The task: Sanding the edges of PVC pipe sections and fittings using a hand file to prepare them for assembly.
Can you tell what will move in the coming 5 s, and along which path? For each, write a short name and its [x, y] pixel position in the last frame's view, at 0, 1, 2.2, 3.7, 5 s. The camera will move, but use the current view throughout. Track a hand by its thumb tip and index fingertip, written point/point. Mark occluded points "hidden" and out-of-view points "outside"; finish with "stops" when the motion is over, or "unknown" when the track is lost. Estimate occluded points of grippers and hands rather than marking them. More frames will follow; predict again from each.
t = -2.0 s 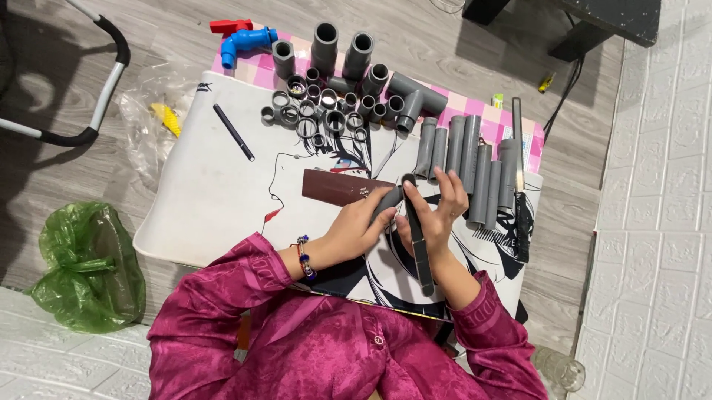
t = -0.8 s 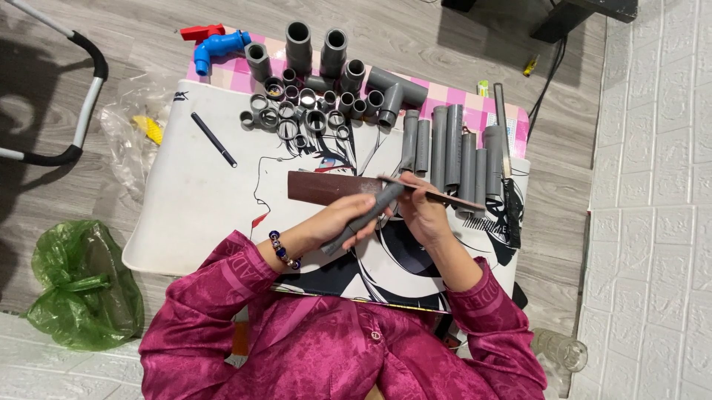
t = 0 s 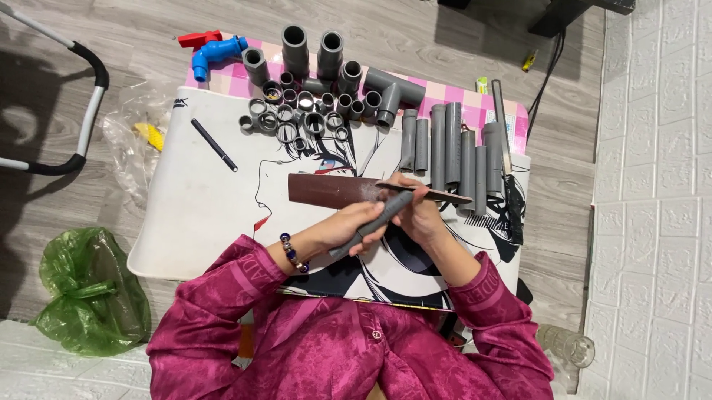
gray PVC pipe section: [373, 223] [348, 151] [135, 199] [365, 192] [376, 196]
long black hand file: [424, 192] [458, 188] [431, 207] [454, 191] [440, 216]
left hand: [378, 202]/[387, 215] [368, 112]/[366, 146] [71, 152]/[35, 104] [375, 162]/[382, 138] [395, 189]/[397, 170]
right hand: [430, 186]/[397, 190] [464, 186]/[439, 178] [423, 210]/[400, 211] [437, 180]/[419, 171] [413, 197]/[408, 181]

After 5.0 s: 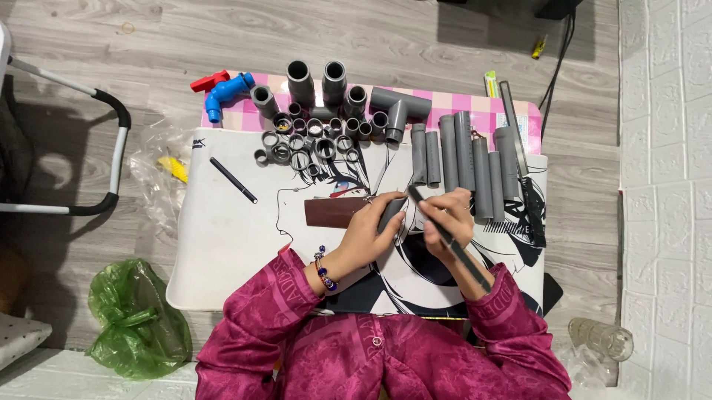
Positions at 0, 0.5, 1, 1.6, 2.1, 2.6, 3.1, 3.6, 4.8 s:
gray PVC pipe section: [385, 222] [395, 232] [391, 226] [391, 230] [391, 228] [374, 222] [380, 226] [378, 237] [377, 239]
long black hand file: [449, 239] [436, 248] [437, 248] [433, 249] [436, 251] [451, 229] [452, 222] [453, 224] [447, 227]
left hand: [403, 214]/[404, 194] [408, 229]/[406, 210] [408, 227]/[407, 204] [406, 226]/[404, 206] [404, 223]/[405, 200] [371, 192]/[369, 158] [384, 195]/[396, 185] [380, 192]/[387, 216] [376, 199]/[382, 218]
right hand: [421, 222]/[415, 205] [410, 227]/[406, 213] [409, 231]/[407, 215] [405, 236]/[405, 220] [409, 238]/[409, 221] [427, 212]/[424, 191] [428, 205]/[418, 184] [427, 206]/[415, 188] [419, 208]/[408, 192]

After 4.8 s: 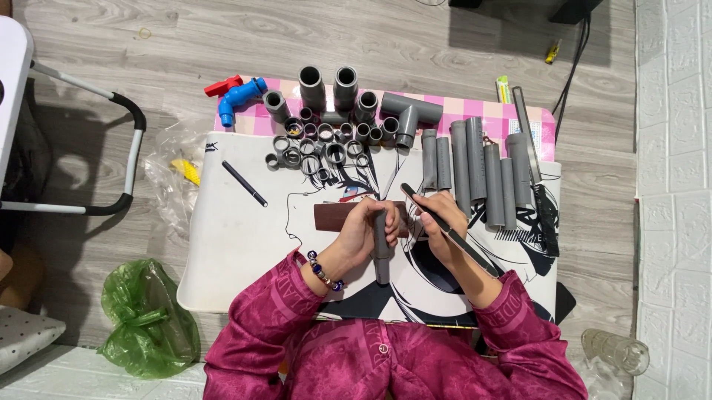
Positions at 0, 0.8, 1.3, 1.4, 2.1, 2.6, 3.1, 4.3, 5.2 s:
gray PVC pipe section: [380, 242] [382, 243] [381, 245] [381, 245] [379, 244] [381, 245] [382, 244] [386, 235] [394, 232]
long black hand file: [451, 231] [449, 231] [448, 231] [448, 230] [445, 230] [444, 229] [443, 228] [447, 222] [446, 250]
left hand: [380, 202]/[387, 221] [379, 203]/[388, 222] [387, 207]/[381, 225] [389, 207]/[381, 226] [380, 194]/[377, 225] [386, 203]/[381, 228] [385, 199]/[382, 225] [386, 203]/[391, 194] [411, 224]/[395, 206]
right hand: [423, 212]/[412, 195] [421, 211]/[411, 194] [420, 210]/[409, 195] [420, 210]/[410, 195] [416, 211]/[407, 197] [415, 212]/[406, 197] [415, 211]/[405, 198] [426, 204]/[425, 181] [419, 233]/[418, 220]

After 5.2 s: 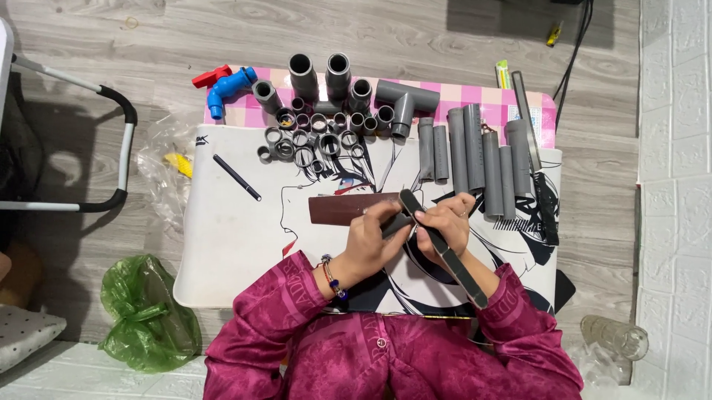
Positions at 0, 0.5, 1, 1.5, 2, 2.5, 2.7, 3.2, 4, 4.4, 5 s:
gray PVC pipe section: [389, 230] [371, 217] [370, 218] [371, 222] [370, 226] [374, 226] [378, 233] [376, 239] [380, 238] [386, 232] [394, 238]
long black hand file: [443, 248] [475, 212] [471, 226] [468, 233] [463, 232] [459, 235] [458, 240] [448, 246] [447, 239] [461, 218] [459, 202]
left hand: [407, 221]/[390, 203] [367, 187]/[368, 156] [366, 188]/[374, 162] [365, 191]/[370, 167] [367, 193]/[377, 171] [372, 195]/[383, 174] [379, 200]/[386, 177] [392, 208]/[395, 189] [394, 208]/[399, 190] [401, 213]/[397, 186] [408, 218]/[408, 208]
right hand: [415, 231]/[414, 216] [451, 191]/[438, 190] [445, 205]/[432, 203] [440, 214]/[428, 209] [434, 212]/[423, 207] [429, 215]/[421, 208] [430, 220]/[421, 212] [420, 226]/[413, 214] [418, 218]/[414, 202] [430, 202]/[434, 186] [435, 200]/[417, 196]

